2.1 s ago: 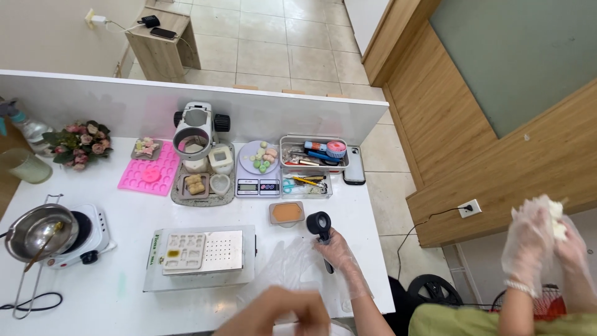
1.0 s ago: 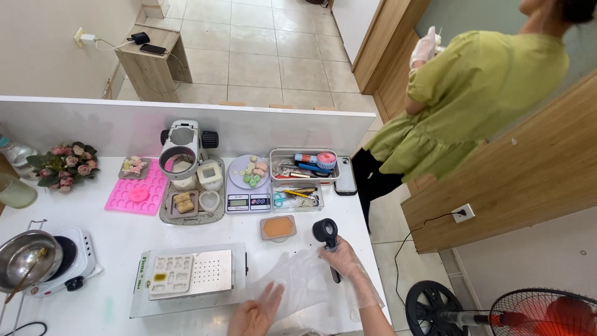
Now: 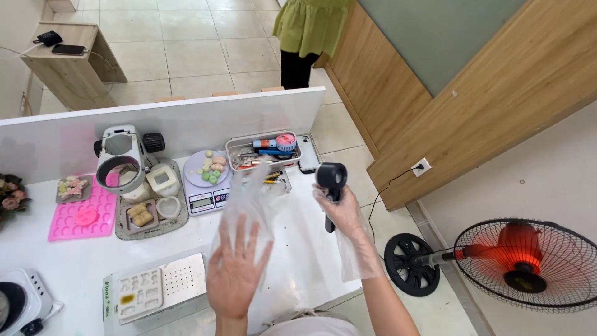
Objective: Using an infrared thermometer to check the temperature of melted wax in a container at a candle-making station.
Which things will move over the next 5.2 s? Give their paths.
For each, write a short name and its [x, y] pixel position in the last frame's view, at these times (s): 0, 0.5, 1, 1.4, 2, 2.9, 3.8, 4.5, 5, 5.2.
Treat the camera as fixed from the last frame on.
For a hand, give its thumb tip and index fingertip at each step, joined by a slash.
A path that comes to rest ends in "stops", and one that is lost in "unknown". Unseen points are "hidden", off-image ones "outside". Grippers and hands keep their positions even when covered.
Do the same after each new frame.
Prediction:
black handheld infrared thermometer: [332, 185] [278, 222] [256, 223] [261, 229] [249, 256] [280, 220] [293, 207] [295, 202] [290, 209] [288, 213]
left hand: [221, 247]/[230, 216] [192, 223]/[192, 209] [146, 258]/[159, 209] [164, 242]/[165, 203] [119, 224]/[162, 166] [260, 256]/[242, 224] [254, 231]/[230, 213] [207, 210]/[216, 226] [208, 208]/[214, 220] [209, 209]/[212, 219]
right hand: [317, 196]/[323, 187] [256, 235]/[258, 224] [235, 244]/[236, 232] [241, 252]/[249, 245] [239, 285]/[242, 274] [273, 234]/[277, 229] [282, 214]/[290, 217] [282, 209]/[289, 210] [278, 217]/[285, 218] [277, 220]/[285, 220]

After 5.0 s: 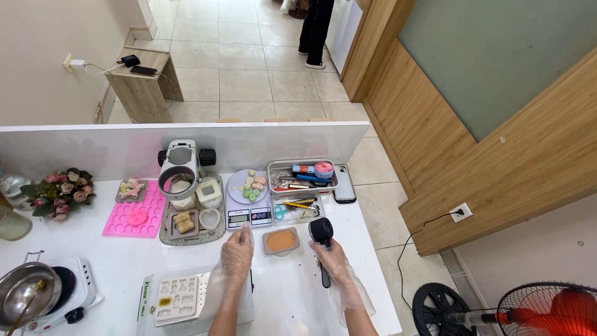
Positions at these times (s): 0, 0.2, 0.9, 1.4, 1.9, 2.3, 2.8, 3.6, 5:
black handheld infrared thermometer: [323, 238] [320, 242] [321, 243] [324, 243] [317, 244] [304, 250] [325, 241] [305, 249] [314, 243]
right hand: [311, 244]/[316, 246] [309, 248]/[316, 248] [308, 248]/[314, 253] [311, 247]/[317, 252] [307, 249]/[314, 252] [300, 261]/[307, 247] [316, 250]/[324, 242] [301, 259]/[307, 246] [305, 253]/[312, 248]

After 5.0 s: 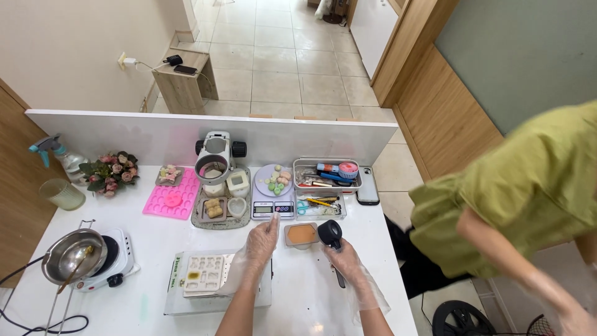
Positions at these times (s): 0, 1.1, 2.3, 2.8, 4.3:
left hand: [277, 216]/[275, 237] [278, 217]/[274, 237] [281, 219]/[275, 234] [280, 219]/[274, 234] [280, 222]/[275, 221]

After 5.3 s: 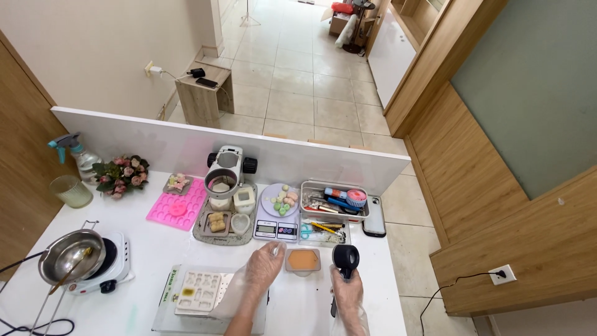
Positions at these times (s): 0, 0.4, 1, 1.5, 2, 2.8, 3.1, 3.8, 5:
black handheld infrared thermometer: [345, 266] [353, 257] [349, 255] [358, 251] [355, 252] [358, 252] [354, 254] [358, 253] [345, 260]
right hand: [332, 268]/[340, 268] [339, 258]/[344, 261] [336, 258]/[343, 260] [345, 253]/[350, 255] [342, 255]/[349, 257] [344, 255]/[350, 259] [341, 256]/[348, 258] [344, 256]/[351, 258] [332, 265]/[340, 265]

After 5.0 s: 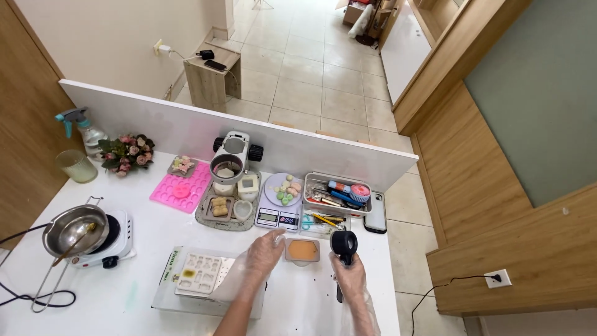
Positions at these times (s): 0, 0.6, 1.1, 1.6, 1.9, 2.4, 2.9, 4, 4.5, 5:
black handheld infrared thermometer: [344, 251] [345, 256] [340, 258] [340, 258] [343, 253] [431, 232] [384, 224] [375, 235] [382, 230] [370, 207]
right hand: [332, 255]/[339, 255] [332, 260]/[341, 260] [328, 265]/[337, 264] [329, 265]/[338, 262] [334, 261]/[342, 259] [411, 231]/[417, 231] [367, 231]/[375, 224] [360, 238]/[368, 239] [368, 231]/[374, 227] [350, 209]/[356, 206]

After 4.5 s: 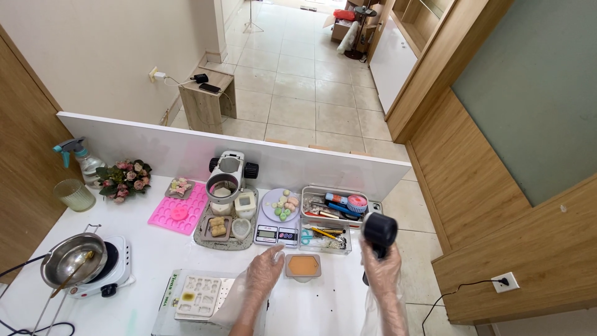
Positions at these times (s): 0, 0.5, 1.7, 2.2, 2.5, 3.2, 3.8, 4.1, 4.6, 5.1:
black handheld infrared thermometer: [379, 239] [364, 216] [333, 272] [330, 262] [336, 261] [337, 266] [348, 270] [350, 267] [347, 274] [349, 276]
right hand: [365, 240]/[370, 236] [344, 219]/[350, 215] [325, 282]/[334, 270] [320, 270]/[329, 263] [330, 268]/[338, 259] [331, 272]/[339, 263] [338, 272]/[344, 269] [342, 271]/[349, 274] [336, 280]/[344, 279] [339, 283]/[347, 281]

